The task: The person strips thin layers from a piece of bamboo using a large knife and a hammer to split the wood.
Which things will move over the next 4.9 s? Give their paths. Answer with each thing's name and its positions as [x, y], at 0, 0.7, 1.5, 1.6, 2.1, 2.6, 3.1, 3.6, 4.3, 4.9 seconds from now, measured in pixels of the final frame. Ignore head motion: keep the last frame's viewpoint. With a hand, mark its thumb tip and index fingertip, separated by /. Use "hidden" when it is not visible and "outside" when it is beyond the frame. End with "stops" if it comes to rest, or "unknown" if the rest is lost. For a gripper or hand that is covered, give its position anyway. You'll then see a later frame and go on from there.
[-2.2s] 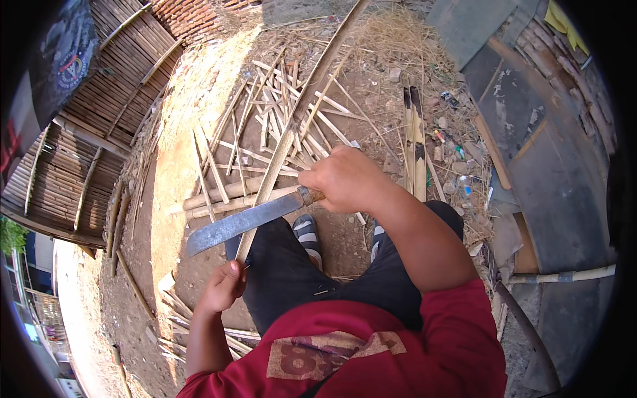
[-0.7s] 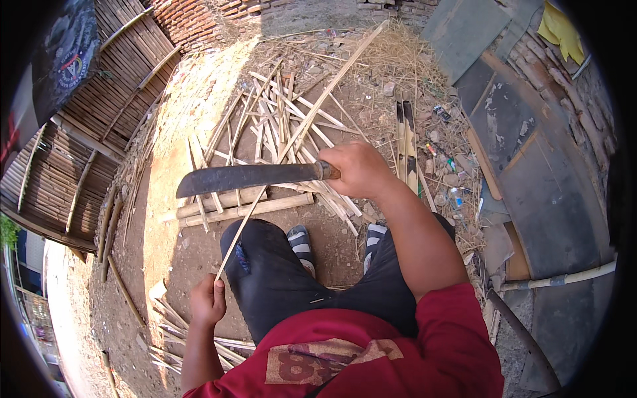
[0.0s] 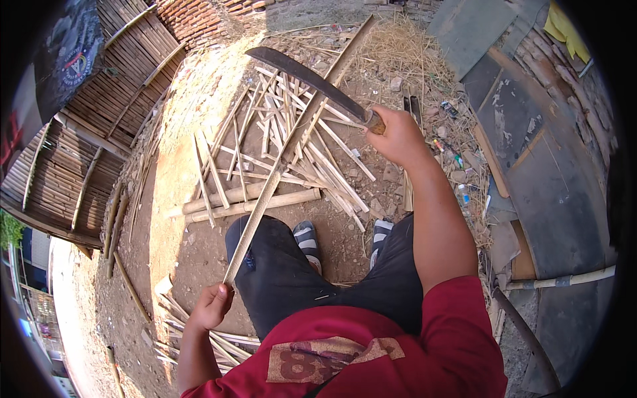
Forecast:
machete with wooden handle: [320, 85] [269, 169] [332, 91] [335, 85] [358, 70] [284, 140] [302, 110] [274, 135] [309, 98] [286, 152]
long bamboo strip: [294, 141] [317, 115] [306, 122] [304, 119] [308, 126] [301, 105] [302, 103] [297, 114] [298, 121] [304, 132]
left hand: [223, 285]/[226, 304] [233, 256]/[237, 275] [232, 255]/[239, 275] [230, 255]/[237, 275] [236, 254]/[240, 273] [280, 223]/[261, 227] [288, 217]/[271, 219] [252, 222]/[259, 244] [232, 246]/[242, 269] [228, 265]/[233, 289]
right hand: [364, 140]/[367, 128] [341, 166]/[341, 150] [369, 127]/[384, 107] [369, 124]/[387, 106] [377, 112]/[382, 123] [336, 157]/[352, 163] [346, 147]/[357, 155] [337, 156]/[345, 131] [367, 135]/[370, 116] [356, 144]/[361, 128]

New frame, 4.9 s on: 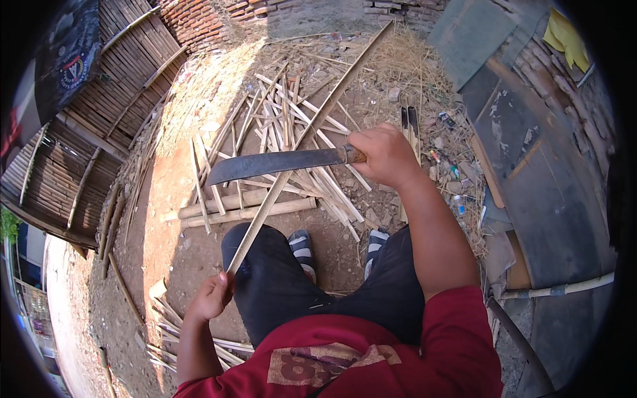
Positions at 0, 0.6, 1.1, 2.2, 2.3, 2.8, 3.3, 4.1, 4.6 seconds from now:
machete with wooden handle: [285, 161] [313, 116] [350, 83] [318, 121] [340, 99] [369, 86] [370, 81] [373, 78] [405, 77]
long bamboo strip: [304, 141] [305, 150] [304, 146] [293, 167] [295, 170] [292, 179] [280, 183] [283, 182] [288, 177]
left hand: [223, 272]/[228, 295] [222, 277]/[225, 297] [215, 276]/[218, 298] [201, 289]/[202, 309] [200, 290]/[201, 309] [198, 298]/[199, 314] [191, 295]/[189, 297] [199, 297]/[197, 304] [202, 294]/[206, 312]
right hand: [354, 155]/[361, 139] [367, 144]/[376, 127] [379, 134]/[385, 120] [376, 140]/[383, 122] [384, 135]/[392, 120] [395, 131]/[403, 117] [393, 131]/[401, 118] [396, 127]/[404, 116] [403, 122]/[414, 119]

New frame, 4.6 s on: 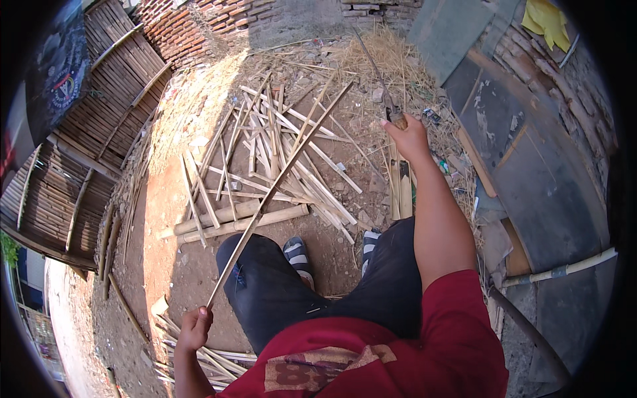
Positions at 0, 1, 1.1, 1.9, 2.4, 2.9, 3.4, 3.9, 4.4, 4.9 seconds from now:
machete with wooden handle: [380, 78] [372, 56] [364, 57] [251, 180] [326, 75] [273, 170] [277, 166] [282, 163] [282, 171] [311, 126]
long bamboo strip: [275, 186] [350, 127] [349, 123] [236, 138] [238, 131] [264, 178] [281, 201] [289, 207] stops
left hand: [201, 306]/[207, 325] [318, 178]/[322, 183] [316, 175]/[315, 173] [166, 58]/[182, 24] [162, 194]/[153, 197] [225, 294]/[224, 307] [239, 317]/[237, 323] [239, 317]/[233, 325] [236, 319]/[231, 326] [231, 317]/[227, 324]
right hand: [382, 121]/[393, 117] [345, 130]/[359, 126] [344, 133]/[358, 128] [323, 201]/[319, 181] [363, 133]/[374, 113] [334, 175]/[332, 158] [334, 173]/[331, 159] [331, 177]/[330, 157] [340, 174]/[333, 155] [355, 152]/[358, 134]

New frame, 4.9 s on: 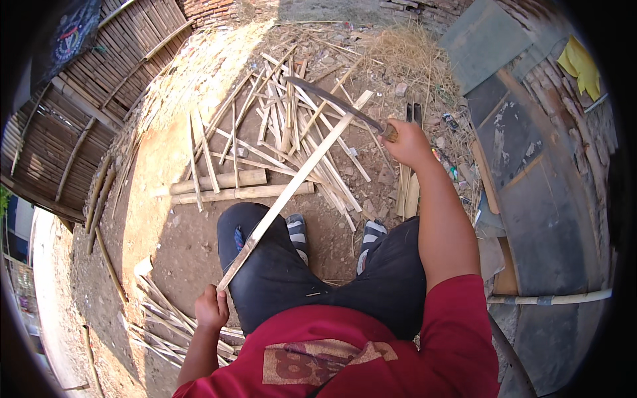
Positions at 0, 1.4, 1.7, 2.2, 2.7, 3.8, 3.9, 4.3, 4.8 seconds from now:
machete with wooden handle: [341, 104] [319, 122] [273, 184] [272, 180] [286, 148] [288, 166] [293, 152] [299, 144] [312, 123]
long bamboo strip: [298, 180] [297, 176] [298, 134] [317, 112] [320, 123] [304, 153] [294, 172] [288, 186] [288, 187]
left hand: [222, 291]/[216, 297] [225, 287]/[216, 295] [234, 256]/[226, 268] [253, 219]/[243, 233] [258, 215]/[242, 224] [231, 263]/[221, 270] [229, 280]/[220, 286] [229, 301]/[220, 303] [227, 300]/[219, 303]
right hand: [382, 141]/[386, 123] [365, 152]/[367, 136] [340, 176]/[341, 159] [341, 170]/[339, 156] [362, 155]/[359, 138] [356, 169]/[357, 153] [355, 166]/[358, 152] [347, 171]/[346, 153] [357, 156]/[356, 136]

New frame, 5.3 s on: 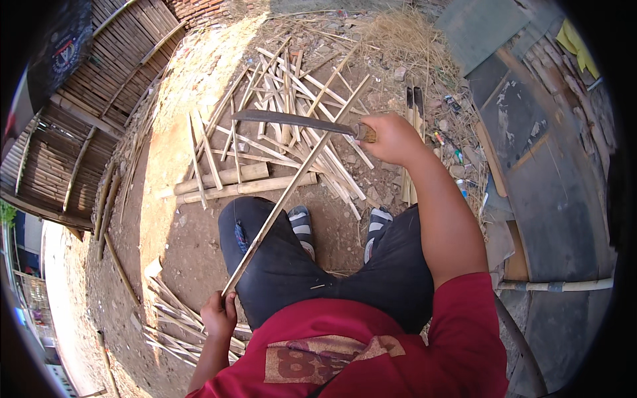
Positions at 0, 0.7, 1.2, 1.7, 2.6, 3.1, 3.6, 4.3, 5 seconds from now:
machete with wooden handle: [304, 121] [392, 51] [283, 164] [284, 141] [305, 106] [291, 128] [313, 88] [283, 131] [288, 127]
long bamboo strip: [298, 177] [293, 138] [313, 105] [317, 114] [321, 116] [317, 113] [309, 107] [314, 116] [319, 118]
left hand: [232, 294]/[225, 299] [242, 282]/[236, 292] [291, 207]/[266, 213] [298, 206]/[270, 206] [265, 191]/[259, 196] [250, 198]/[246, 200] [240, 198]/[234, 198] [247, 200]/[242, 200] [246, 206]/[242, 207]
right hand: [361, 145]/[365, 126] [393, 102]/[405, 96] [357, 154]/[358, 143] [363, 144]/[363, 133] [378, 130]/[377, 116] [366, 136]/[365, 118] [376, 124]/[377, 109] [359, 143]/[356, 125] [356, 137]/[360, 117]

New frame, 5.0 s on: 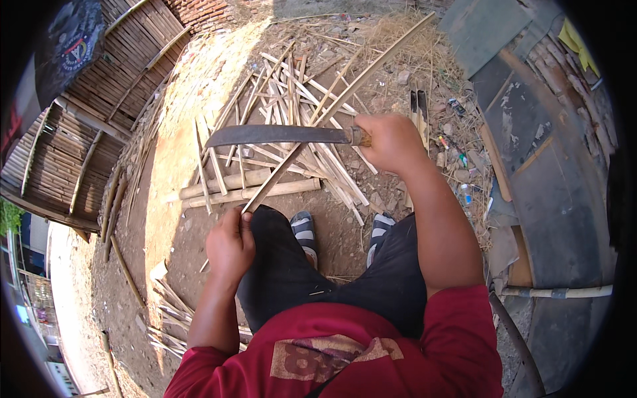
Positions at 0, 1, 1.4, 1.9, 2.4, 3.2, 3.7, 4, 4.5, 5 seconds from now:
machete with wooden handle: [288, 134] [313, 90] [300, 116] [304, 109] [288, 144] [370, 71] [364, 71] [333, 101] [316, 112] [437, 83]
long bamboo strip: [318, 125] [305, 120] [305, 109] [304, 99] [298, 132] [295, 176] [298, 180] [295, 177] [297, 177] [238, 167]
left hand: [246, 213]/[242, 213] [266, 219]/[273, 232] [288, 206]/[287, 205] [270, 212]/[269, 226] [219, 274]/[224, 291] [216, 296]/[216, 311] [217, 286]/[217, 299] [224, 285]/[223, 292] [227, 285]/[223, 289] [208, 283]/[209, 293]
right hand: [356, 144]/[359, 124] [372, 132]/[377, 119] [369, 144]/[372, 130] [372, 134]/[378, 119] [367, 144]/[369, 131] [391, 121]/[404, 105] [389, 122]/[402, 105] [373, 141]/[377, 122] [362, 151]/[367, 132] [420, 116]/[424, 119]

